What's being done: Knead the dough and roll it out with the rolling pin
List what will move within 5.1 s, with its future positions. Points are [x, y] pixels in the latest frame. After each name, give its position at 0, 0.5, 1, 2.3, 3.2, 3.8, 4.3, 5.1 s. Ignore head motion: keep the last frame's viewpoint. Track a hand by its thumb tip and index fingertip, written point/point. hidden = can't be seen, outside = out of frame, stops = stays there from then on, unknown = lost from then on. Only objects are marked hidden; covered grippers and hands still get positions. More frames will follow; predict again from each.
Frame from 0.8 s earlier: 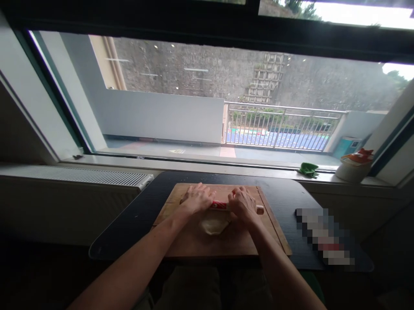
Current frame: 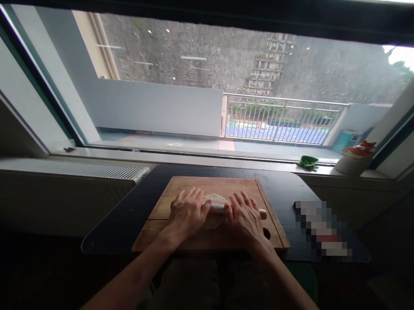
wooden rolling pin with red label: [218, 210] [218, 204] [219, 199] [212, 196] [210, 197] [210, 193] stops
left hand: [211, 200]/[207, 192] [210, 194]/[206, 189] [210, 186]/[207, 188] [200, 186]/[198, 182] [196, 194]/[197, 185] [195, 182]/[193, 177] [197, 182]/[196, 179] [199, 173]/[195, 174]

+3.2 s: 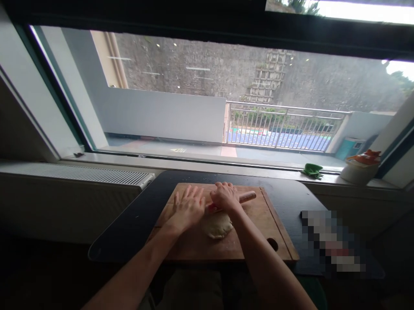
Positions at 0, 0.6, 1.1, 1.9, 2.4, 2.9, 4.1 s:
left hand: [203, 202]/[203, 193] [201, 190]/[199, 184] [203, 189]/[202, 186] [205, 180]/[200, 182] [205, 197]/[205, 189] [204, 188]/[204, 184] [214, 185]/[207, 184]
right hand: [215, 192]/[217, 188] [214, 186]/[215, 185] [215, 187]/[217, 186] [217, 184]/[219, 183] [221, 195]/[221, 194] [223, 188]/[225, 188] unknown

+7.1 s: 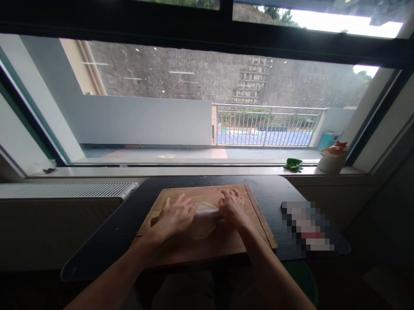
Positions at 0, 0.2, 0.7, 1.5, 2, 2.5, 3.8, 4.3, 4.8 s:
wooden rolling pin with red label: [201, 214] [201, 212] [199, 222] [204, 225] [206, 226] [210, 210] [238, 180] [246, 187] [244, 185]
left hand: [195, 209]/[197, 207] [195, 203]/[195, 199] [188, 225]/[189, 217] [201, 239]/[198, 218] [204, 240]/[200, 218] [197, 212]/[196, 196] [213, 231]/[207, 211] stops
right hand: [223, 199]/[222, 194] [218, 192]/[220, 192] [221, 199]/[220, 192] [212, 203]/[212, 194] [213, 203]/[213, 194] [233, 220]/[232, 215] [221, 200]/[224, 204] [221, 203]/[224, 209] [226, 194]/[228, 199]

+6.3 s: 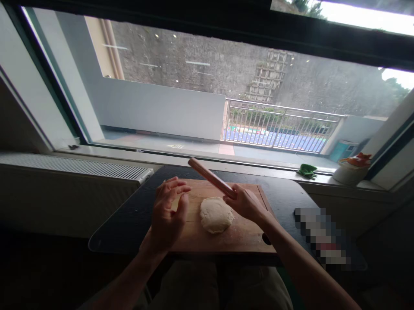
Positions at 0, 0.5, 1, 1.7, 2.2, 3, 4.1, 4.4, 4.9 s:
wooden rolling pin with red label: [222, 186] [223, 208] [222, 212] [214, 217] [217, 216] [218, 206] [210, 214] [208, 203] [210, 211]
left hand: [188, 195]/[193, 191] [228, 193]/[222, 192] [227, 192]/[221, 192] [212, 199]/[209, 193] [220, 195]/[216, 187] [225, 186]/[219, 181] [213, 202]/[209, 194] [208, 183]/[203, 185] [214, 200]/[211, 195]
right hand: [227, 199]/[231, 197] [229, 220]/[235, 206] [231, 224]/[232, 217] [228, 241]/[223, 221] [227, 243]/[221, 221] [229, 210]/[232, 203] [228, 201]/[228, 199] [222, 184]/[224, 187] [226, 192]/[225, 190]

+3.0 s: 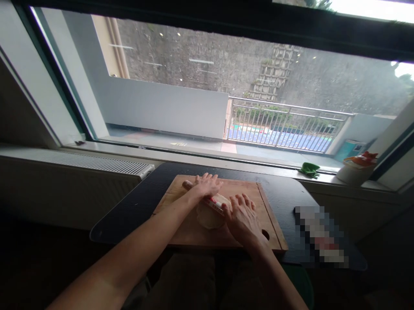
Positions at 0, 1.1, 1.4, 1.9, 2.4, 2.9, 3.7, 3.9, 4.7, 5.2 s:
wooden rolling pin with red label: [216, 201] [207, 209] [207, 198] [208, 206] [205, 199] [209, 205] [209, 206] [209, 204] [202, 229] [203, 230]
left hand: [223, 182]/[218, 178] [210, 197]/[208, 190] [207, 179]/[202, 181] [212, 196]/[210, 191] [205, 182]/[202, 182] [213, 194]/[211, 189] [215, 193]/[211, 185] [215, 189]/[211, 183] [209, 213]/[208, 198] [210, 207]/[208, 197]
right hand: [226, 206]/[230, 199] [225, 197]/[226, 195] [221, 181]/[223, 184] [224, 189]/[224, 186] [220, 179]/[221, 178] [228, 196]/[227, 201] [228, 200]/[227, 204] [227, 196]/[226, 200] [227, 219]/[227, 212] [214, 215]/[219, 216]

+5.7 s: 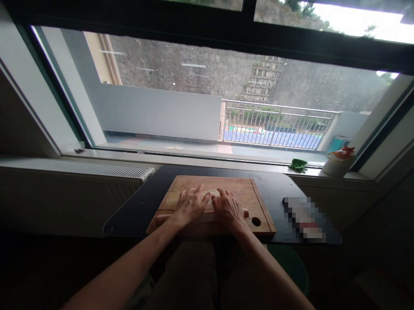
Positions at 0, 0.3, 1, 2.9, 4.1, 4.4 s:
wooden rolling pin with red label: [202, 217] [202, 223] [206, 215] [230, 189] stops
left hand: [209, 195]/[205, 187] [204, 209]/[203, 197] [213, 199]/[210, 200] unknown
right hand: [215, 197]/[218, 193] [228, 209]/[225, 214] [220, 202]/[222, 207] [228, 192]/[233, 193] stops

